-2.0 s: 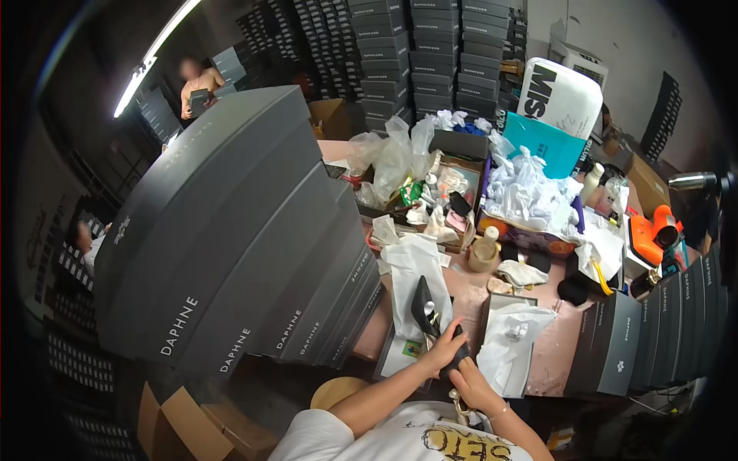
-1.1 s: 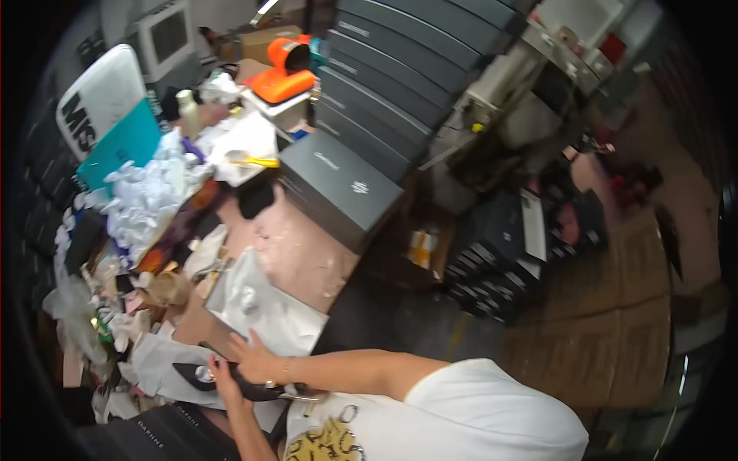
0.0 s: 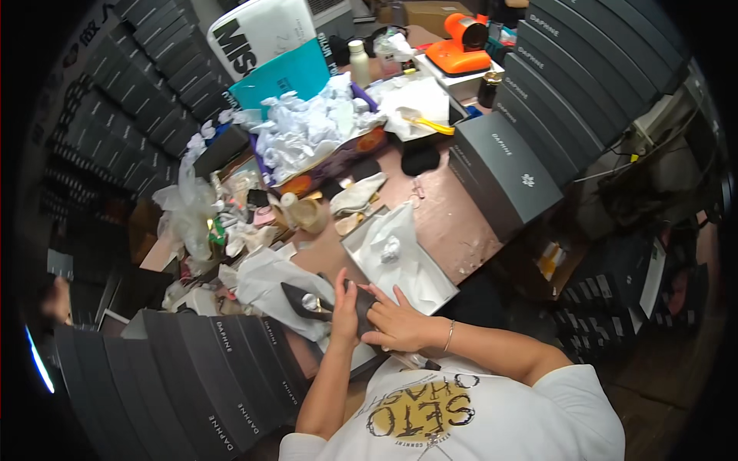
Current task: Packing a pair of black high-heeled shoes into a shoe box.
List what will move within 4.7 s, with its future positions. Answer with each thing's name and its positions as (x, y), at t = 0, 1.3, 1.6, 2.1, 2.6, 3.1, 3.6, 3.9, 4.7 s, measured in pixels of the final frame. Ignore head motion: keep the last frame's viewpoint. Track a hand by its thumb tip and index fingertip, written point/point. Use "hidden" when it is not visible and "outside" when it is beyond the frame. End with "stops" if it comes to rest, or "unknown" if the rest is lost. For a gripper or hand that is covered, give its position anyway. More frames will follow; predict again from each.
black high-heeled shoe: (367, 316) (374, 301) (370, 307) (377, 294) (401, 280) (337, 292) (361, 287) (356, 315) (349, 281)
crumpled white paper wad: (390, 249) (392, 256) (375, 296) (382, 302) hidden hidden hidden hidden hidden
left hand: (351, 283)/(345, 269) (392, 323)/(375, 307) (401, 337)/(377, 322) (402, 330)/(380, 303) (422, 324)/(406, 299) (340, 311)/(361, 286) (353, 306)/(392, 284) (324, 335)/(369, 316) (361, 307)/(370, 300)
right hand: (365, 339)/(371, 316) (398, 260)/(397, 249) (388, 290)/(378, 269) (386, 312)/(399, 302) (400, 282)/(400, 245) (385, 344)/(372, 316) (392, 349)/(386, 334) (399, 345)/(396, 337) (342, 218)/(340, 216)

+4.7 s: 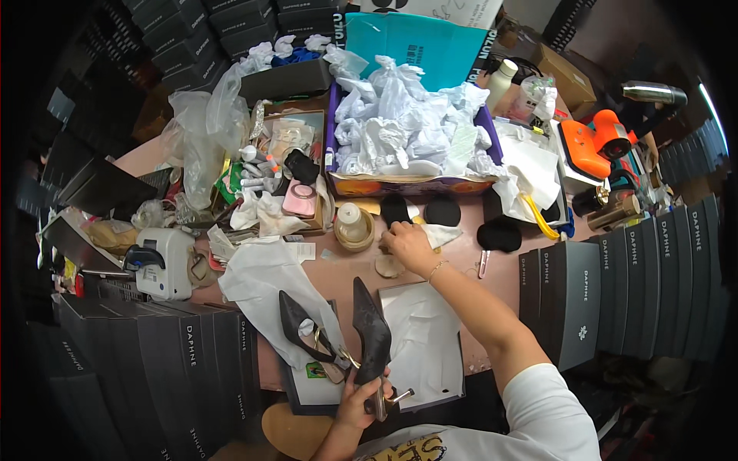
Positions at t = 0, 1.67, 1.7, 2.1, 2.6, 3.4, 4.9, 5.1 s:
black high-heeled shoe: (372, 340) (396, 408) (396, 406) (380, 414) (369, 401) (360, 405) (323, 399) (327, 398)
white wiping cloth: (436, 235) (420, 429) (422, 426) (417, 431) (409, 427) (408, 427) (396, 438) (393, 439)
left hand: (375, 379)/(384, 369) (372, 406)/(399, 410) (370, 405)/(397, 408) (362, 409)/(392, 419) (351, 406)/(382, 412) (344, 403)/(375, 415) (342, 393)/(357, 395) (342, 391)/(359, 393)
right hand: (391, 247)/(390, 242) (396, 453)/(390, 447) (396, 450)/(390, 444) (385, 457)/(379, 453) (380, 449)/(374, 448) (372, 459)/(373, 460) (369, 451)/(355, 447) (382, 453)/(360, 448)

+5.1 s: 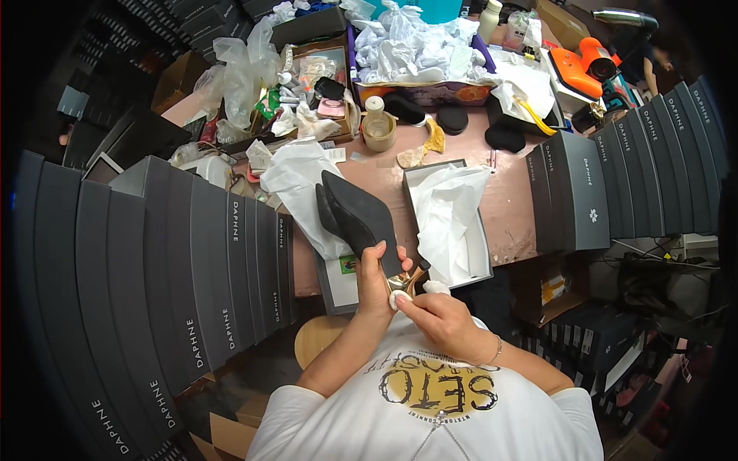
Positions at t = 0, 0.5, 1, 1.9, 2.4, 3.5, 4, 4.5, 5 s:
black high-heeled shoe: (366, 226) (360, 223) (369, 224) (388, 227) (430, 202) stops
black high-heeled shoe: (325, 212) (325, 212) (325, 212) (325, 212) (325, 212) (382, 235) (369, 222) (382, 268) (388, 299)
white wiping cloth: (429, 288) (434, 278) (430, 289) (375, 307) (451, 308) (398, 279) (424, 306) (439, 292) (444, 274)
left hand: (378, 244)/(393, 250) (369, 238)/(389, 235) (355, 238)/(392, 228) (370, 250)/(393, 245) (401, 229)/(388, 217) (367, 258)/(396, 263) (367, 228)/(390, 220) (358, 275)/(354, 223) (374, 245)/(408, 253)
right hand: (419, 316)/(398, 298) (407, 305)/(387, 284) (414, 312)/(394, 295) (401, 305)/(387, 288) (476, 285)/(466, 284) (410, 290)/(400, 273) (433, 310)/(418, 292) (430, 261)/(419, 258) (447, 257)/(443, 249)

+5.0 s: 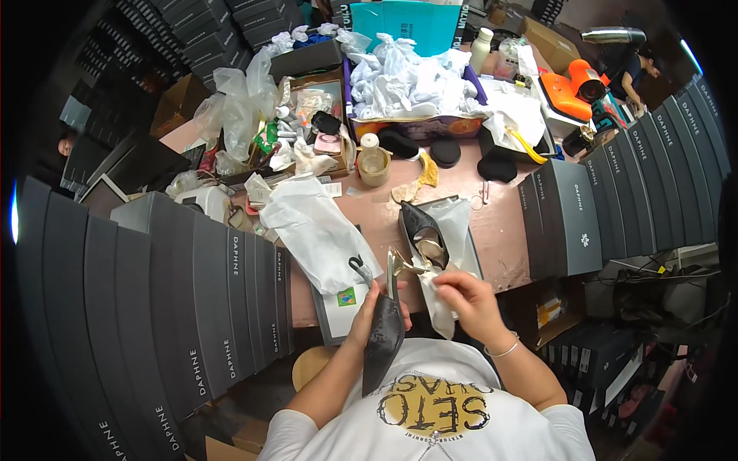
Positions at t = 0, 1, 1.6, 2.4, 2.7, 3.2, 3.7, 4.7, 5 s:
black high-heeled shoe: (424, 237) (424, 237) (424, 237) (424, 237) (424, 237) (424, 237) (424, 237) (441, 251) (524, 260)
black high-heeled shoe: (384, 332) (404, 327) (397, 359) (501, 269) (449, 319) (411, 302) hidden hidden hidden
white wiping cloth: (439, 305) (427, 292) (473, 192) stops
white shoe dust bag: (317, 233) (317, 233) (317, 233) (369, 223) (380, 259) (374, 255) (480, 259) (509, 235) (509, 235)
white shoe dust bag: (452, 236) (452, 236) (452, 236) (452, 236) (452, 236) (452, 236) (452, 236) (452, 236) (446, 256)
left hand: (371, 280)/(404, 288) (400, 288)/(422, 303) (418, 327)/(424, 328) (348, 230)/(343, 236) (391, 286)/(394, 261) (372, 298)/(375, 279) (463, 336)/(484, 323) (442, 273)/(449, 265) (441, 228)/(439, 206)
right hand: (440, 291)/(436, 284) (428, 282)/(417, 274) (438, 357)/(400, 309) (514, 285)/(478, 270) (475, 338)/(446, 312) (423, 305)/(409, 301) (490, 257)/(472, 242) (460, 289)/(465, 251) (516, 303)/(516, 278)

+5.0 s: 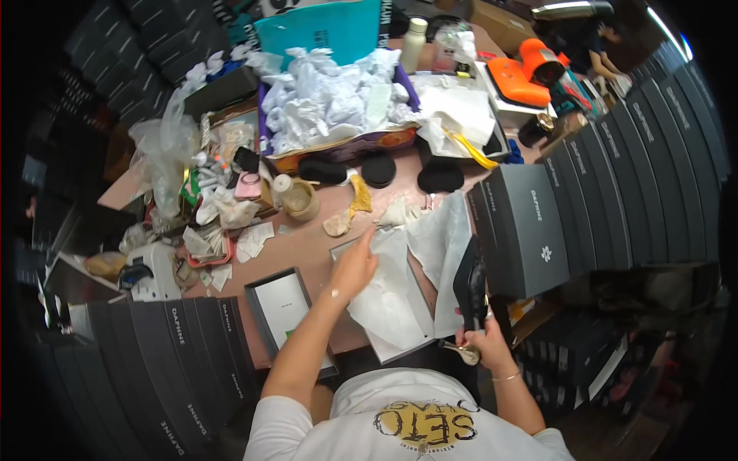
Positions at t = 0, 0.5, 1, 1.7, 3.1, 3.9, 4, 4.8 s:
black high-heeled shoe: (470, 290) (490, 311) (396, 341) hidden hidden hidden hidden hidden
white shoe dust bag: (386, 290) (352, 212) (374, 304) (408, 318) (377, 286) (392, 301) (393, 301) (379, 308)
left hand: (378, 259)/(374, 235) (344, 234)/(350, 221) (348, 320)/(350, 294) (426, 367)/(451, 358) (380, 296)/(390, 272) (391, 288)/(401, 271) (389, 283)/(397, 269) (391, 314)/(383, 305)
right hand: (466, 336)/(466, 306) (529, 386)/(514, 295) (409, 332)/(400, 323) (432, 296)/(411, 276) (380, 332)/(374, 303) (464, 332)/(488, 293) (462, 324)/(486, 288) (491, 292)/(489, 274)

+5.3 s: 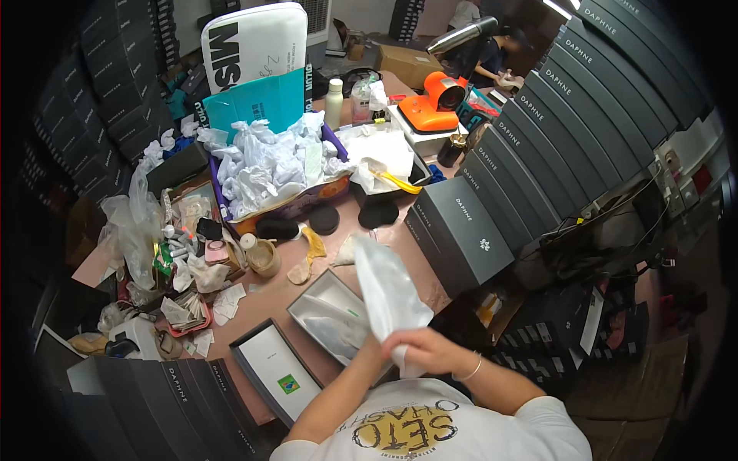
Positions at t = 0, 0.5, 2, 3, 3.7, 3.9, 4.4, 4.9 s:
white shoe dust bag: (392, 300) (402, 328) hidden hidden hidden hidden hidden hidden
grey DAPHNE box lid: (278, 377) (278, 377) (371, 329) (492, 214) stops
grey DAPHNE box lid: hidden hidden hidden hidden (90, 370) (241, 359) (361, 323) (327, 347)
grey shoe box base: hidden hidden hidden hidden outside outside (373, 348) (367, 319)
left hand: (391, 308)/(407, 300) (384, 336)/(401, 298) (353, 374)/(341, 360) (432, 356)/(431, 332) unknown
right hand: (399, 352)/(384, 351) (438, 327)/(424, 301) (389, 324)/(392, 293) (423, 277)/(407, 238) (107, 440)/(95, 396) (335, 399)/(277, 355) (385, 313)/(389, 315) (352, 359)/(346, 358)

